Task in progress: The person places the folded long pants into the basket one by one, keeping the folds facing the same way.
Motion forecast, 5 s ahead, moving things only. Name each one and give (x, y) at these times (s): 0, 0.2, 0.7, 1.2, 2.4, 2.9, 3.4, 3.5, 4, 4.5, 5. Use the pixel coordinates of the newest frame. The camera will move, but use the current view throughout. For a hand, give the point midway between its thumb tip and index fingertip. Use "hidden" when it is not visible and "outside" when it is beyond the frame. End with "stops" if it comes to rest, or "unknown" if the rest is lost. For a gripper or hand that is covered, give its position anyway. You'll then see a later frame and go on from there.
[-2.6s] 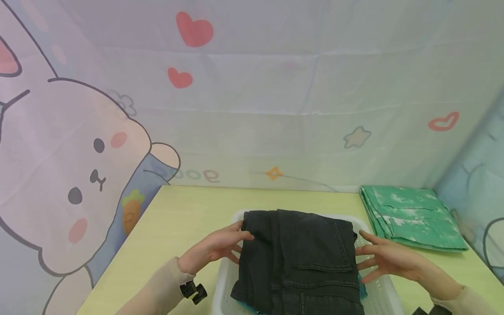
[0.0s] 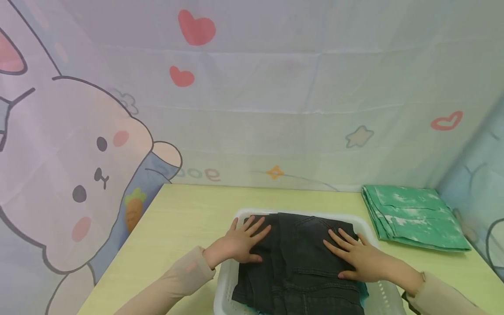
left hand: (265, 238) (266, 238) (279, 268) (277, 275) (275, 276) (275, 272) (270, 271) (269, 270) (264, 258) (271, 243) (276, 226)
right hand: (322, 253) (322, 251) (324, 266) (325, 273) (324, 273) (322, 268) (327, 267) (327, 266) (332, 258) (332, 249) (334, 242)

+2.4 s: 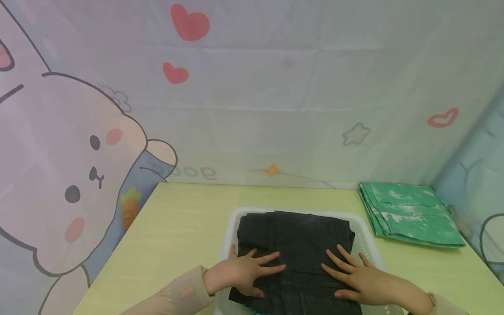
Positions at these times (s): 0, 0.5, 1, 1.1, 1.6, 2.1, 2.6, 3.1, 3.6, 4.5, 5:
left hand: (272, 275) (272, 271) (267, 270) (266, 269) (261, 257) (269, 242) (273, 225) (281, 213) (290, 204) (301, 197) (310, 200)
right hand: (321, 271) (319, 266) (324, 265) (325, 264) (329, 256) (330, 248) (331, 240) (337, 232) (346, 224) (358, 220) (369, 219)

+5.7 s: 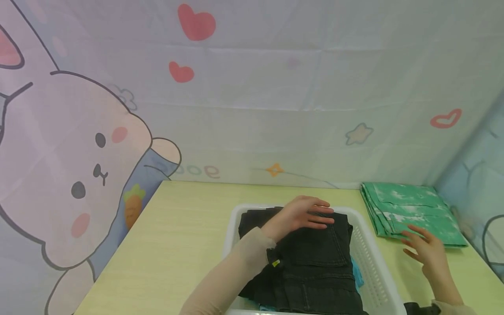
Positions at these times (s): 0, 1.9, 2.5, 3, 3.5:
left hand: (322, 201) (325, 191) (353, 194) (362, 201) (365, 205)
right hand: (395, 221) (411, 223) (409, 222) (415, 221) unknown

